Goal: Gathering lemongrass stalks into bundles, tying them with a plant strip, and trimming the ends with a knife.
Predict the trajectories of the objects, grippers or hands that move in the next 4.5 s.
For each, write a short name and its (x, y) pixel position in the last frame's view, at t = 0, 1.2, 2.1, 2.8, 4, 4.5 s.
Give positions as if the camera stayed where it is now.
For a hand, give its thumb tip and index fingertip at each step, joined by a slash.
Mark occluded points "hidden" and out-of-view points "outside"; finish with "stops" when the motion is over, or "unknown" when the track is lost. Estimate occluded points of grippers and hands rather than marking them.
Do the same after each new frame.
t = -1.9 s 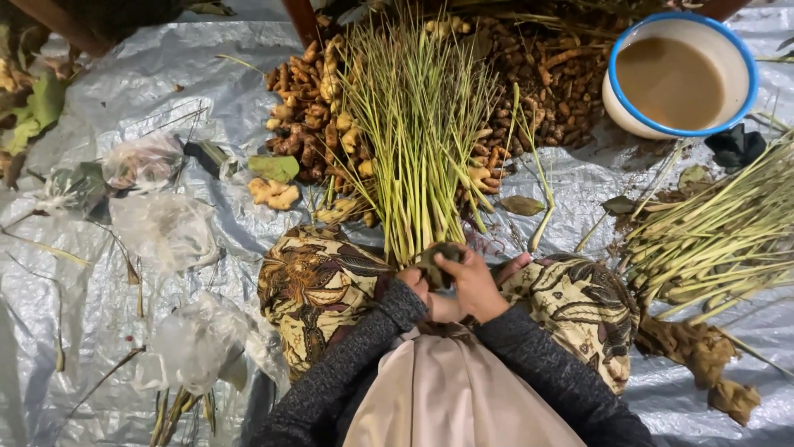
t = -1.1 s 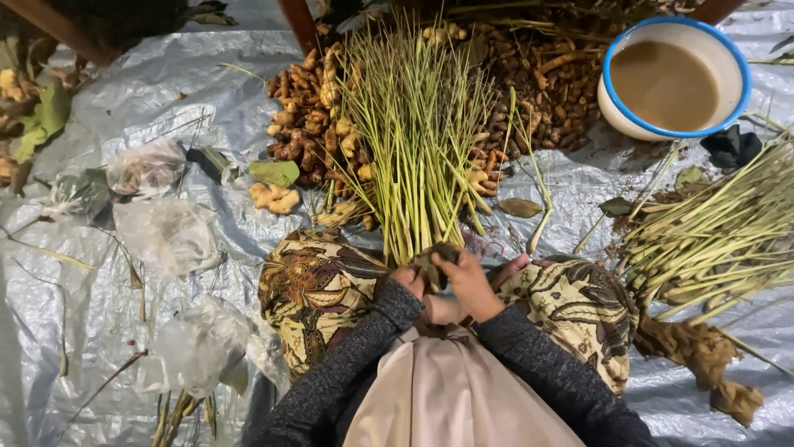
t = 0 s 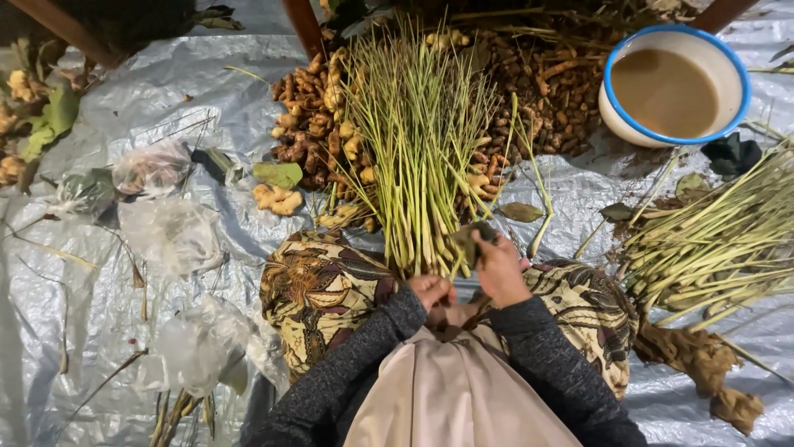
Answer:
dark green scrubbing cloth: (473, 240) (442, 264) (438, 276) (550, 231) (457, 301) (461, 264)
thin lemongrass stalk: (495, 202) (472, 200) (464, 208) (548, 196) (549, 212) (549, 212)
thin lemongrass stalk: hidden hidden hidden hidden (447, 204) (478, 177)
left hand: (448, 281)/(451, 294) (444, 274)/(432, 266) (443, 288)/(447, 291) (446, 265)/(455, 272) (450, 272)/(456, 273) (440, 277)/(449, 282)
right hand: (472, 232)/(475, 230) (438, 247)/(436, 251) (439, 268)/(440, 262) (544, 224)/(557, 226) (449, 299)/(443, 287) (477, 276)/(475, 249)

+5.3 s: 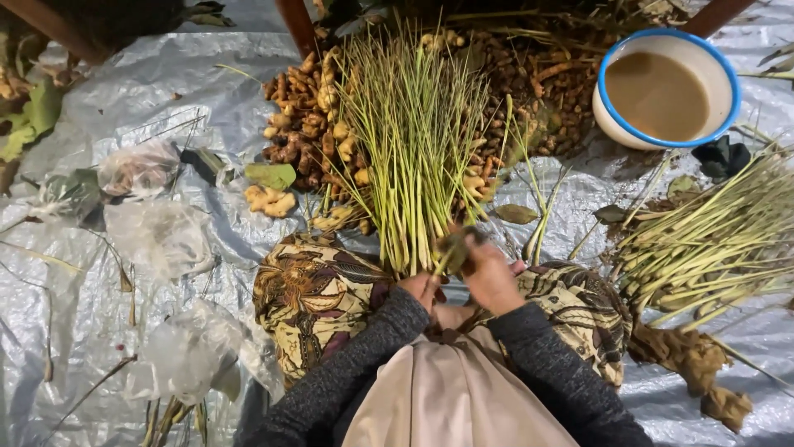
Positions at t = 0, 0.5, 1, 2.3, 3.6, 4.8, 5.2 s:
dark green scrubbing cloth: (457, 250) (481, 240) (435, 263) (490, 241) (446, 262) (471, 239) (475, 241)
thin lemongrass stalk: (490, 194) (498, 211) (477, 187) (505, 213) (481, 200) (546, 192) (546, 192)
left hand: (434, 277)/(433, 276) (438, 285)/(446, 302) (428, 275)/(423, 280) (444, 285)/(452, 299) (425, 271)/(425, 293) (439, 272)/(444, 269) (439, 268)/(446, 268)
right hand: (462, 241)/(449, 232) (481, 242)/(477, 230) (432, 260)/(433, 253) (490, 250)/(489, 240) (465, 261)/(448, 260) (483, 240)/(479, 228) (472, 248)/(469, 239)

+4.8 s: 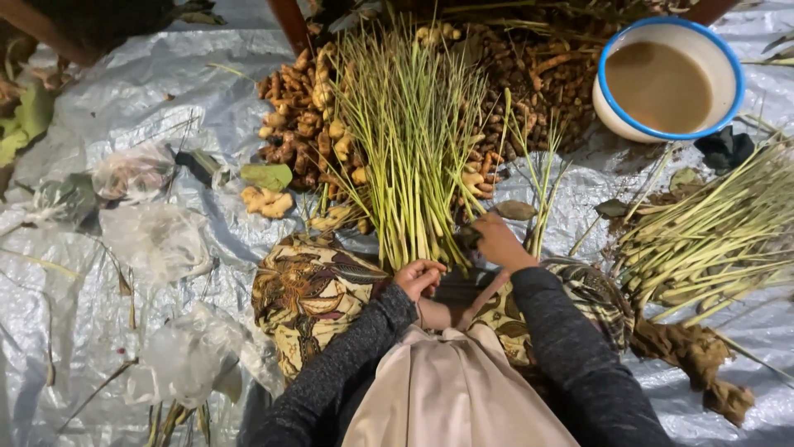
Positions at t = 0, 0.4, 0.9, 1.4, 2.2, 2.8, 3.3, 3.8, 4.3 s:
dark green scrubbing cloth: (469, 236) (472, 239) (441, 280) (450, 263) (472, 247) (453, 264) (437, 271) (493, 241) (445, 272)
thin lemongrass stalk: hidden hidden (446, 202) (466, 191) (498, 206) (486, 189) (456, 186) (511, 202) (477, 188)
left hand: (437, 270)/(442, 268) (437, 267)/(444, 266) (432, 273)/(438, 264) (425, 273)/(428, 270) (439, 277)/(436, 261) (438, 286)/(435, 270) (433, 280)/(433, 267) (450, 296)/(454, 303) (436, 281)/(438, 273)
right hand: (481, 237)/(477, 225) (469, 247)/(466, 237) (455, 291)/(429, 263) (455, 278)/(461, 265) (487, 235)/(499, 226) (443, 248)/(452, 253) (438, 248)/(443, 244) (490, 219)/(487, 224) (441, 251)/(442, 252)

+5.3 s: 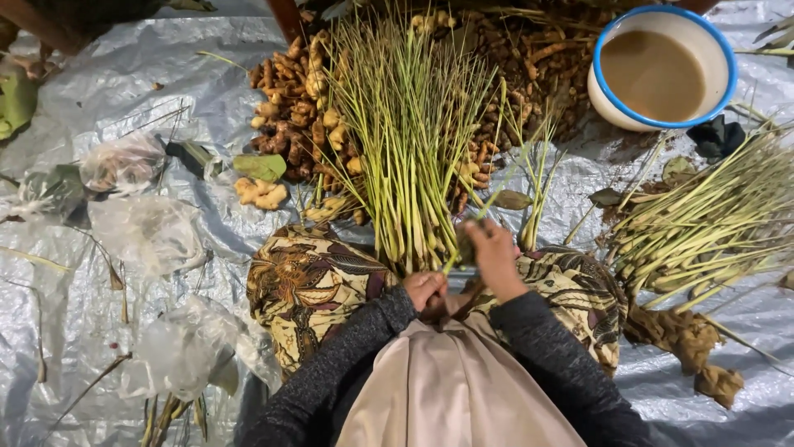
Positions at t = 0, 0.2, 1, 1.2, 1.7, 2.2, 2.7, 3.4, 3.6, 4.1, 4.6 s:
dark green scrubbing cloth: (471, 240) (490, 233) (468, 240) (478, 234) (441, 259) (476, 237) (435, 263) (436, 262) (452, 250) (531, 216) (528, 209)
thin lemongrass stalk: (496, 194) (518, 197) (494, 187) (511, 185) (501, 176) (518, 188) (510, 159) (464, 179) (476, 180) (545, 160) (538, 181)
left hand: (442, 274)/(446, 294) (448, 282)/(445, 284) (438, 270)/(439, 284) (447, 281)/(442, 281) (430, 262)/(427, 281) (438, 271)/(435, 270) (423, 267)/(421, 264) (434, 293)/(434, 257) (440, 268)/(429, 280) (430, 256)/(421, 256) (422, 250)/(409, 257)
right hand: (460, 226)/(461, 235) (493, 214)/(487, 220) (464, 225)/(464, 234) (480, 219)/(484, 223) (434, 246)/(438, 264) (482, 221)/(472, 227) (425, 253)/(437, 262) (426, 259)/(436, 274) (437, 238)/(445, 255) (523, 205)/(535, 215) (540, 192)/(531, 198)

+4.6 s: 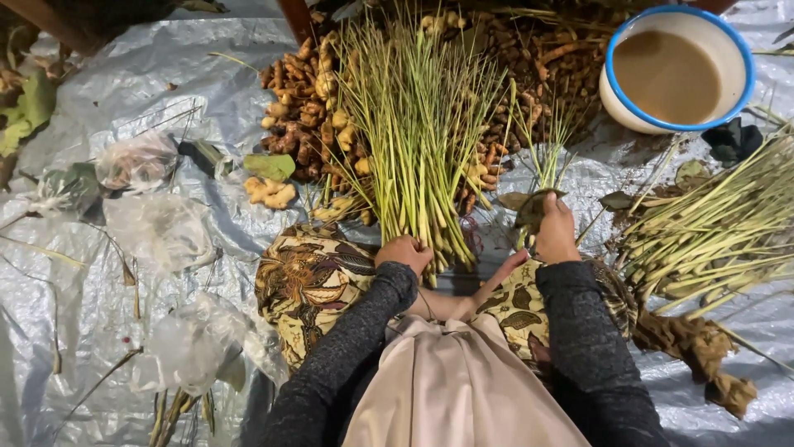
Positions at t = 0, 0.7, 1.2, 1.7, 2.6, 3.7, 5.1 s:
dark green scrubbing cloth: (535, 210) (461, 236) (442, 251) (485, 225) (496, 212) (484, 219) (435, 253)
thick lemongrass stalk: hidden (479, 166) (447, 154) (509, 186) (513, 191) (505, 181) (493, 165)
left hand: (427, 250)/(415, 257) (451, 284)/(437, 283) (438, 264)/(433, 259) (454, 279)/(439, 287) (444, 271)/(454, 279) (450, 283)/(448, 282) (424, 256)/(427, 270)
right hand: (548, 193)/(539, 199) (460, 222)/(456, 235) (436, 237)/(434, 244) (482, 220)/(481, 210) (500, 211)/(506, 197) (494, 222)/(485, 210) (433, 252)/(439, 230)

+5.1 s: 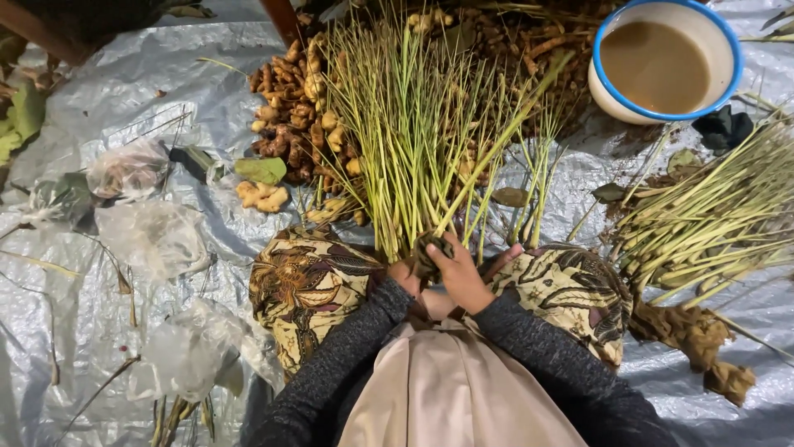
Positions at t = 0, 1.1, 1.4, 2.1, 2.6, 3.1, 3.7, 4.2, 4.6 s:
dark green scrubbing cloth: (431, 252) (443, 235) (469, 220) (478, 215) (426, 256) (494, 209) (442, 234) (476, 226) (498, 215)
thick lemongrass stalk: (485, 161) (472, 157) (488, 171) (494, 181) (457, 145) (492, 182) (474, 165) (489, 179) (503, 183)
left hand: (421, 255)/(425, 269) (427, 262)/(428, 269) (442, 266)/(434, 284) (448, 277)/(445, 298) (413, 255)/(413, 250) (446, 280)/(446, 294) (437, 263)/(433, 275) (443, 265)/(441, 284) (465, 273)/(457, 288)
right hand: (429, 251)/(434, 229) (440, 225)/(442, 223) (481, 210)/(475, 206) (477, 206)/(468, 207) (422, 252)/(435, 238) (495, 200)/(487, 195) (446, 228)/(442, 210) (477, 222)/(472, 216) (488, 209)/(502, 192)

